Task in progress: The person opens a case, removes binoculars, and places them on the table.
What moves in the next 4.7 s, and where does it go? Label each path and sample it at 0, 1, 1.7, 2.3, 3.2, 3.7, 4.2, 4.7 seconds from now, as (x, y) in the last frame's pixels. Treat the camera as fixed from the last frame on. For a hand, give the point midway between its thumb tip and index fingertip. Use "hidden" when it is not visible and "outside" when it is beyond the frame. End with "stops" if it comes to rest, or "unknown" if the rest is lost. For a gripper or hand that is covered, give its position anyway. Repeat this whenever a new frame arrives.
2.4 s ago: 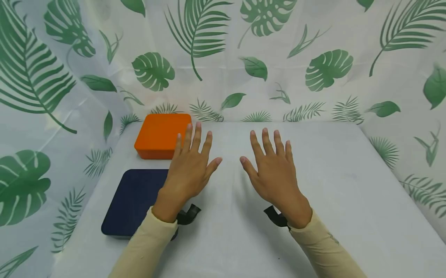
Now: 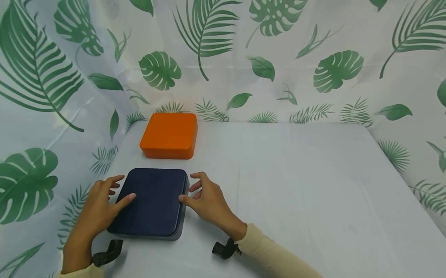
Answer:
navy blue square tin lid: (150, 201) (150, 201) (153, 200) (154, 199) (154, 199) (163, 200) (176, 201) (192, 200)
left hand: (139, 185) (135, 194) (132, 194) (130, 194) (127, 193) (136, 195) (146, 196) (165, 196)
right hand: (193, 186) (189, 194) (191, 195) (190, 194) (194, 194) (206, 196) (217, 196) (232, 196)

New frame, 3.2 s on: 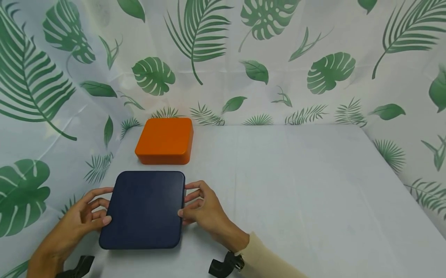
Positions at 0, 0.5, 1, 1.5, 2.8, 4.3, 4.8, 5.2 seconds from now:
navy blue square tin lid: (144, 208) (155, 211) (168, 211) (185, 210) (225, 206) (245, 210) stops
left hand: (121, 200) (130, 202) (141, 203) (161, 202) (203, 198) (224, 204) stops
right hand: (190, 200) (202, 201) (213, 201) (228, 200) (266, 199) (282, 207) stops

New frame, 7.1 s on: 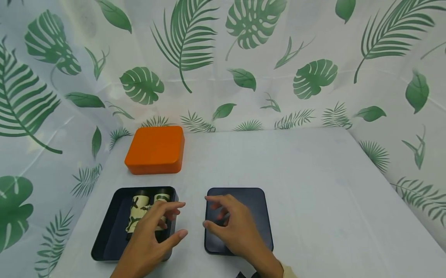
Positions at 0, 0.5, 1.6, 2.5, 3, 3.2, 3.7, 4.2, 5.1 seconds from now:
left hand: (196, 214) (175, 212) (150, 209) (149, 210) (144, 213) (144, 211) (145, 210) (145, 211) (139, 208)
right hand: (212, 210) (200, 210) (175, 207) (164, 207) (160, 207) (160, 207) (161, 208) (160, 208) (157, 204)

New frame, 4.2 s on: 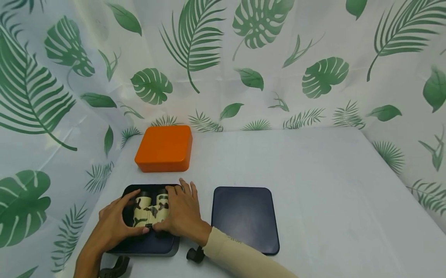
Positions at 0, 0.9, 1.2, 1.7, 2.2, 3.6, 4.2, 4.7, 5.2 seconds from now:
camouflage binoculars: (151, 213) (148, 210) (154, 208) (169, 206) (188, 205) (243, 209) (258, 210) (270, 209) (284, 208)
left hand: (153, 207) (148, 204) (155, 202) (170, 199) (187, 199) (246, 201) (262, 202) (274, 201) (286, 200)
right hand: (167, 205) (165, 202) (171, 200) (186, 198) (204, 197) (262, 202) (277, 203) (290, 203) (304, 203)

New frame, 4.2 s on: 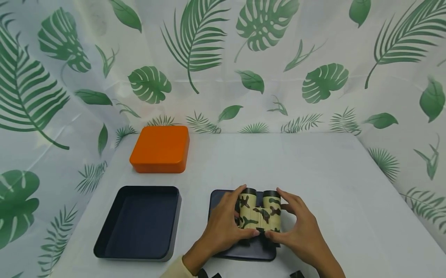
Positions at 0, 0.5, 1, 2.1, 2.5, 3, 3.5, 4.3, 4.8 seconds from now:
camouflage binoculars: (260, 216) (273, 216) (287, 215) (306, 217) (309, 218) (309, 218) (313, 219) stops
left hand: (261, 206) (273, 206) (285, 205) (308, 208) (311, 208) (310, 208) (299, 200) (267, 198) (241, 190)
right hand: (276, 208) (289, 208) (303, 208) (325, 212) (328, 212) (326, 211) (321, 193) (287, 181) (274, 180)

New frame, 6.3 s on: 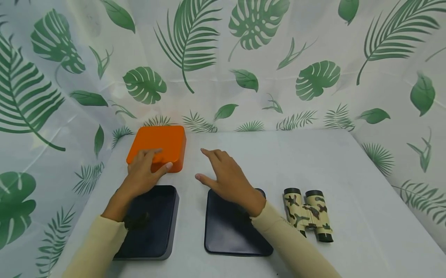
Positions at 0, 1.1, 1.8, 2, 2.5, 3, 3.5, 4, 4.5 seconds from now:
left hand: (174, 157) (150, 140) (145, 140) stops
right hand: (207, 163) (194, 149) (186, 145) (185, 144) (186, 142) stops

